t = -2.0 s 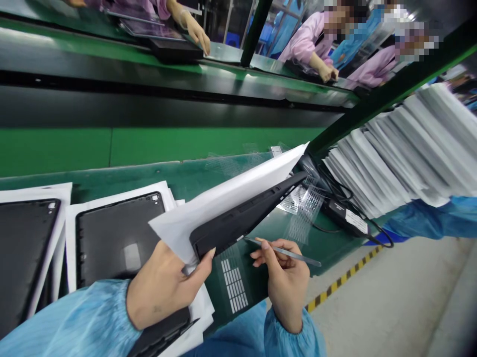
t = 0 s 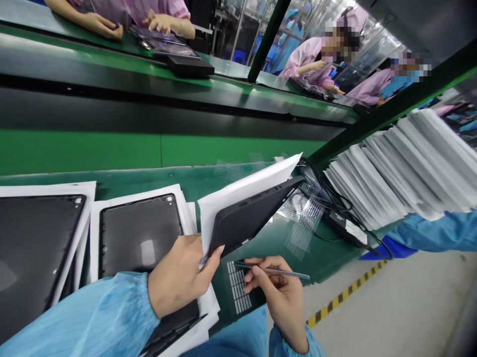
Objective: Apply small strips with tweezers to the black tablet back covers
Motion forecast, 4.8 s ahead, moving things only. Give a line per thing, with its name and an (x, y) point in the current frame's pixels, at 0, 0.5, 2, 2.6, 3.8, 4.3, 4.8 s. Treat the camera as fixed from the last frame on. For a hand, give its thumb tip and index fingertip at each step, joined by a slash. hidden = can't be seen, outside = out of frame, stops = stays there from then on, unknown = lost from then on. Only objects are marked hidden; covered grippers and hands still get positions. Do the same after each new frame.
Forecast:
metal tweezers: (274, 271) (282, 273) (264, 279) (252, 282) (282, 277) (279, 267) (274, 267)
black tablet cover with white sheet: (250, 212) (242, 215) (236, 220) (246, 222) hidden hidden hidden
black tablet cover with white sheet: (31, 256) (31, 256) (31, 256) (31, 256) (16, 279) hidden hidden
left hand: (222, 248)/(217, 258) (221, 249)/(220, 259) (221, 250)/(217, 261) (220, 249)/(219, 256) outside unknown
right hand: (256, 266)/(262, 269) (273, 267)/(280, 270) (243, 269)/(248, 273) (234, 275)/(234, 276) (270, 274)/(272, 270) (269, 265)/(266, 267) (259, 264)/(258, 266)

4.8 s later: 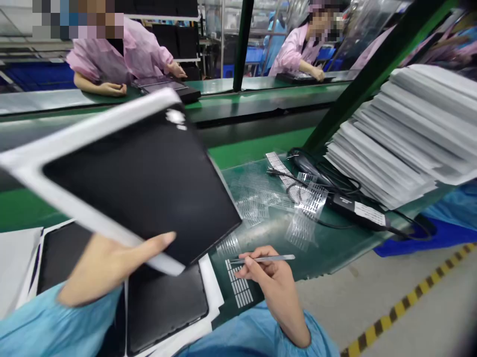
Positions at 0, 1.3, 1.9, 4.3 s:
metal tweezers: (264, 259) (259, 264) (260, 265) (286, 256)
right hand: (248, 257)/(251, 260) (244, 261)/(249, 264) (245, 261)/(250, 264) (268, 246)/(275, 252)

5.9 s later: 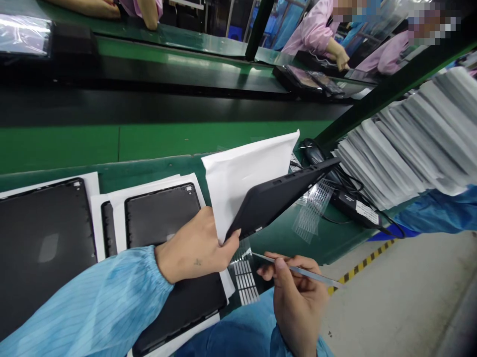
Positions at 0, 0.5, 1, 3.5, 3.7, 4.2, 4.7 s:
metal tweezers: (297, 270) (284, 268) (283, 268) hidden hidden hidden (306, 264)
black tablet cover with white sheet: (46, 248) (46, 248) (46, 248) (46, 248) (50, 260) (148, 218) (235, 181)
left hand: (237, 228)/(243, 231) (235, 229)/(241, 235) (238, 231)/(247, 231) outside outside unknown
right hand: (275, 260)/(283, 263) (261, 253)/(265, 260) (261, 254)/(267, 260) unknown

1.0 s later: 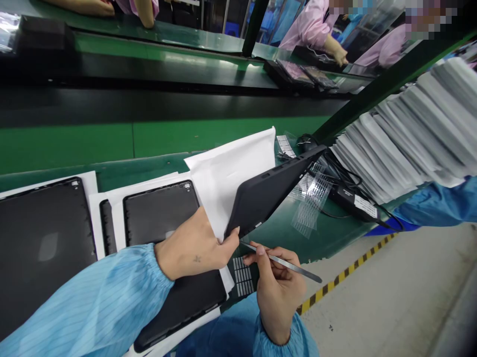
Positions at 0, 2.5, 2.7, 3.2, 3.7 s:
metal tweezers: (283, 263) hidden hidden hidden (306, 259)
black tablet cover with white sheet: (45, 246) (45, 246) (52, 260) (148, 216) (234, 177)
left hand: (237, 227)/(246, 226) outside outside unknown

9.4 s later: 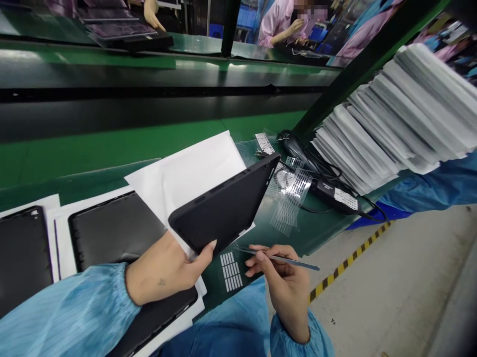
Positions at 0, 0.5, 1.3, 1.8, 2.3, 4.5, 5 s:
metal tweezers: (279, 259) (272, 259) (272, 259) (271, 264) (264, 264) hidden (285, 260)
black tablet cover with white sheet: (22, 258) (22, 258) (22, 258) (22, 258) (22, 258) (6, 293) (104, 251)
right hand: (260, 251)/(268, 255) (255, 256)/(260, 257) (255, 255)/(259, 257) (253, 255)/(258, 258) (243, 256)/(249, 260) unknown

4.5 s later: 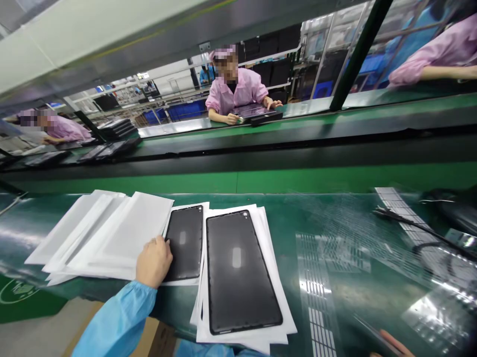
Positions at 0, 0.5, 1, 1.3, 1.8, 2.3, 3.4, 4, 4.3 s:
metal tweezers: hidden outside outside outside outside outside outside (398, 351) outside
black tablet cover with white sheet: (184, 241) (221, 243) (277, 245) (329, 247) (333, 249) (335, 250) (335, 249) stops

